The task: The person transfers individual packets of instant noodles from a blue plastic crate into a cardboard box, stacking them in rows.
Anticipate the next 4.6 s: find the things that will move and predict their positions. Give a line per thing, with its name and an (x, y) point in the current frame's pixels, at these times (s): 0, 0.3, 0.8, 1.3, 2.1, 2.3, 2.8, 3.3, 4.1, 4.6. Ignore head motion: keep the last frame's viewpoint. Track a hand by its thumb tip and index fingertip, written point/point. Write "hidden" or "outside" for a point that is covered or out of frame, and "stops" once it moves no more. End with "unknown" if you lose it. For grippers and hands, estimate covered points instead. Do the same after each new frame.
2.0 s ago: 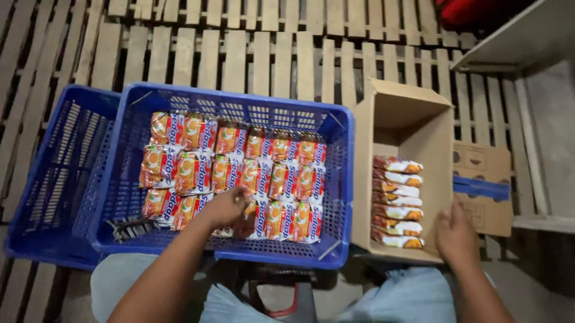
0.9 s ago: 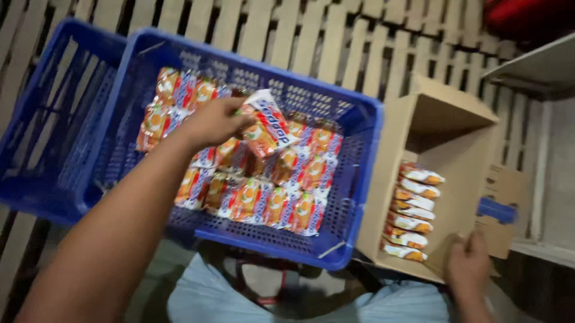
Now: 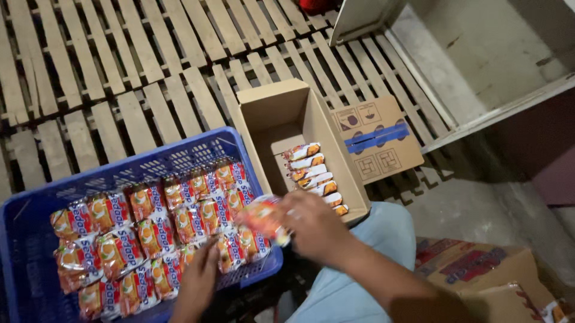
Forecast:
Sedaap instant noodle packet: (265, 218) (313, 144) (287, 144) (283, 145) (291, 142) stops
Sedaap instant noodle packet: (191, 257) (191, 257) (191, 257) (191, 257) (191, 257) (191, 257) (197, 263) (193, 253) (266, 228) (296, 123)
left hand: (216, 255)/(218, 243) (209, 277)/(203, 273) (207, 283)/(204, 280) (204, 284)/(204, 280) (210, 279)/(212, 281) (167, 269)/(177, 267) (184, 286)/(188, 270) (178, 239)/(180, 234) (234, 225)/(241, 249) (200, 273)/(197, 275)
right hand: (295, 232)/(273, 221) (341, 164)/(320, 142) (309, 157)/(286, 144) (303, 162)/(293, 151) (357, 178)/(359, 164) (360, 177)/(358, 169) (371, 174)/(368, 170) (365, 176)/(362, 171) (280, 244)/(271, 233) (303, 141)/(308, 130)

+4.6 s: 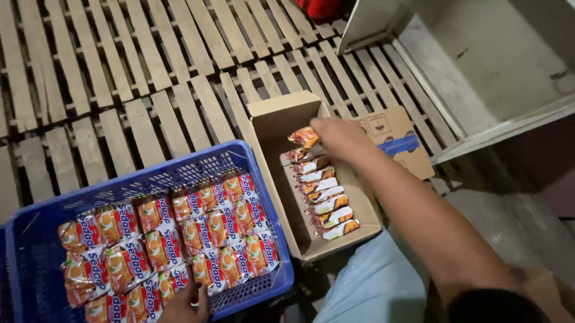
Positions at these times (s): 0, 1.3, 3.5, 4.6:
Sedaap instant noodle packet: (306, 137) (294, 146) stops
Sedaap instant noodle packet: (155, 214) (155, 214) (138, 219) (284, 200)
left hand: (208, 290)/(205, 291) (203, 292)/(201, 291) (122, 227)/(109, 207) (220, 280)/(208, 268)
right hand: (314, 157)/(320, 146) (309, 163)/(290, 132) (358, 206)/(376, 184) (318, 219)/(293, 188)

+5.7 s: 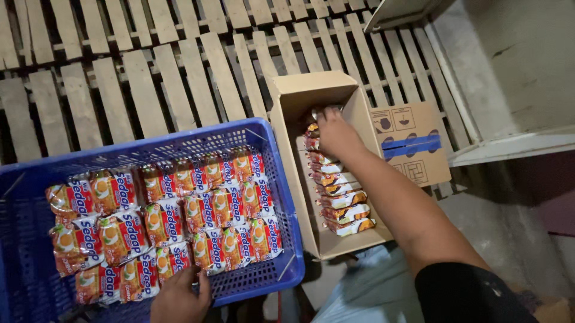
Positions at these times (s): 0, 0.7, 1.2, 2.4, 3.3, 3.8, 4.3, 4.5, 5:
Sedaap instant noodle packet: (164, 223) (164, 223) (164, 223) (163, 225) (241, 257) (361, 223) (322, 239) (318, 237) (327, 238)
left hand: (204, 278)/(199, 272) (203, 278)/(198, 273) (205, 277)/(200, 275) (172, 221)/(174, 209) (218, 248)/(226, 220) (209, 279)/(201, 263) (203, 277)/(198, 274) stops
right hand: (332, 139)/(322, 119) (301, 142)/(319, 116) (373, 178)/(402, 159) (405, 194)/(407, 187) (289, 295)/(268, 290) (391, 239)/(360, 207) (337, 245)/(320, 241) (329, 238)/(327, 240) (319, 236)/(325, 240)

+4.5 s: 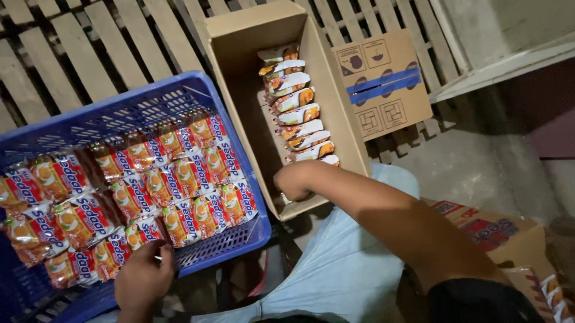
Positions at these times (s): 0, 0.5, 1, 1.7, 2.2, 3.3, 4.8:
Sedaap instant noodle packet: (145, 232) (145, 232) (145, 232) (142, 247) (133, 234) (306, 201) (289, 181)
left hand: (167, 253)/(166, 250) (168, 251)/(165, 246) (170, 256)/(177, 246) (128, 275)/(137, 245) (127, 243)/(123, 226) (200, 226)/(198, 197) (166, 262)/(164, 261)
right hand: (299, 196)/(298, 198) (284, 196)/(291, 199) (350, 149)/(358, 119) (353, 134)/(367, 123) (352, 136)/(373, 127) (336, 210)/(306, 188) (297, 175)/(284, 172)

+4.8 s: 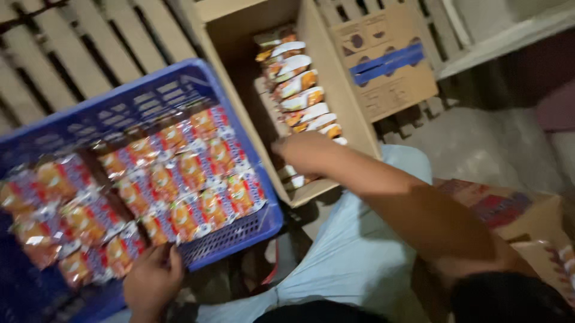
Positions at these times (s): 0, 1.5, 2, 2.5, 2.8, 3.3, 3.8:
Sedaap instant noodle packet: (64, 179) (66, 175) (62, 174) outside outside (249, 221) (279, 153)
left hand: (175, 255)/(173, 254) (58, 178)/(48, 159) (44, 170)/(38, 163) outside outside (180, 232)/(216, 195) (173, 247)/(173, 246)

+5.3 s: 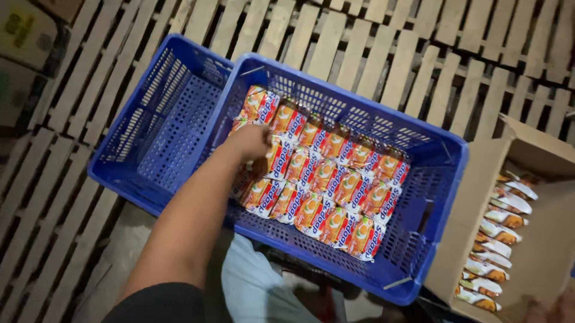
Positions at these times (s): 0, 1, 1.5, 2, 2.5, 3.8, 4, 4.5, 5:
Sedaap instant noodle packet: (274, 157) (329, 170) (483, 260) outside (443, 242) (481, 249) stops
Sedaap instant noodle packet: (262, 196) (262, 196) (262, 196) (262, 196) (262, 196) (262, 196) (262, 196) (265, 197) (303, 164)
left hand: (266, 151)/(271, 144) (325, 150)/(314, 160) (462, 210)/(462, 221) (361, 223)/(352, 216) (308, 233)/(298, 227) (300, 231)/(303, 227) (267, 191)/(266, 188) (254, 205)/(268, 187) (296, 169)/(294, 136)
right hand: (524, 289)/(551, 277) (532, 299)/(556, 283) (477, 314)/(492, 308) outside (453, 259)/(434, 243) (537, 287)/(545, 283) (540, 294)/(546, 301) (553, 287)/(574, 282) (540, 288)/(560, 283)

